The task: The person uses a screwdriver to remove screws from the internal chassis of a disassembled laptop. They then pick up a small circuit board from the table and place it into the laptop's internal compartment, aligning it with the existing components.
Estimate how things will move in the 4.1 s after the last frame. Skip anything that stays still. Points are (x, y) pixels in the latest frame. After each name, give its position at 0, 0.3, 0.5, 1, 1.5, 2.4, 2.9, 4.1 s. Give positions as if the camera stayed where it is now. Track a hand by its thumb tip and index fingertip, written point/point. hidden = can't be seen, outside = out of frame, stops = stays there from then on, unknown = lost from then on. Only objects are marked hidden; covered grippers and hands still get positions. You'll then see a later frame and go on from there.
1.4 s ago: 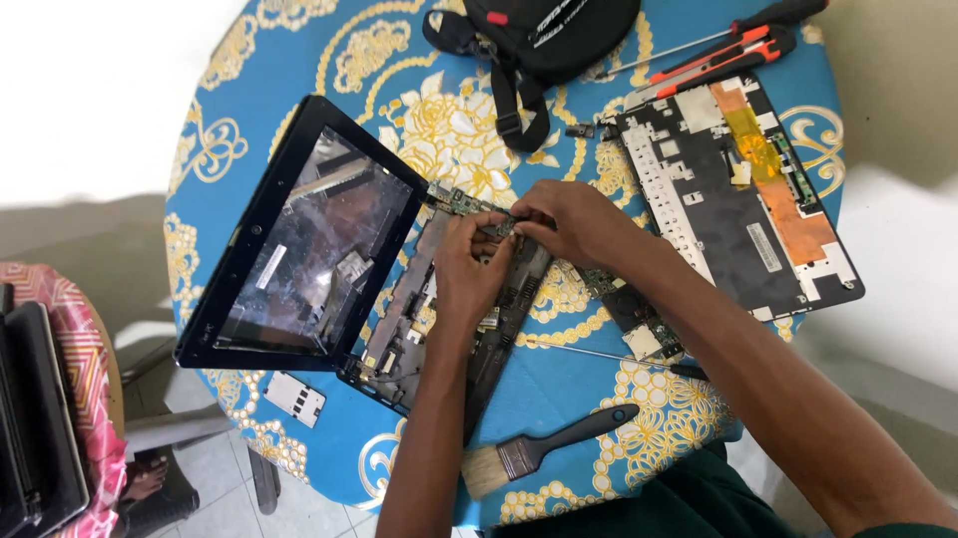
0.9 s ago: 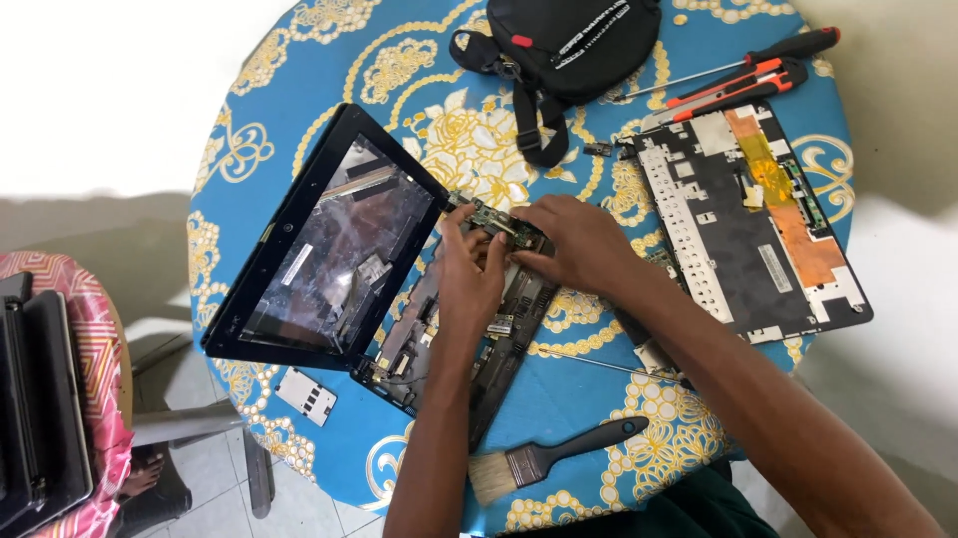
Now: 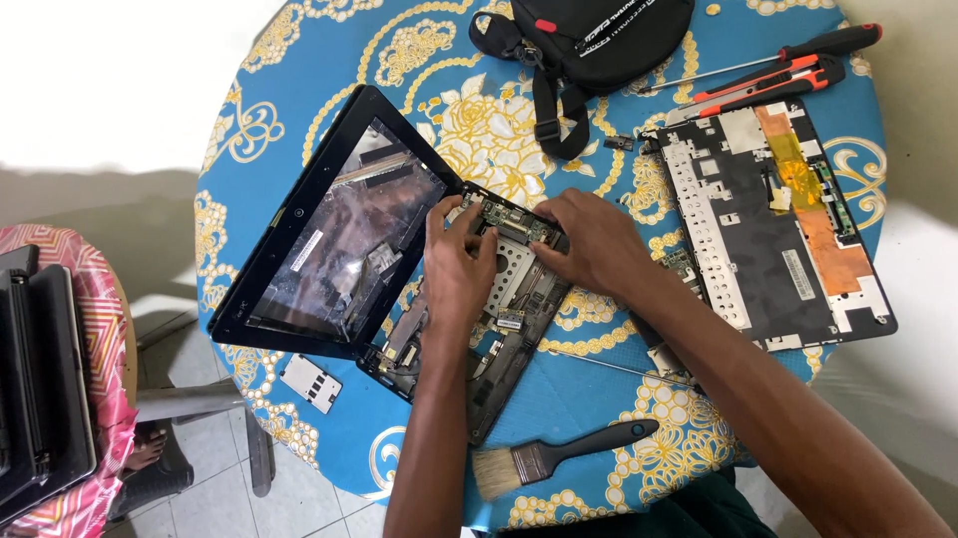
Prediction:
right hand: (534, 243)/(535, 208) (532, 245)/(534, 228) (530, 240)/(534, 228) (528, 240)/(534, 227) (528, 240)/(534, 227) (533, 239)/(536, 211) (533, 240)/(539, 214) (606, 225)/(579, 206)

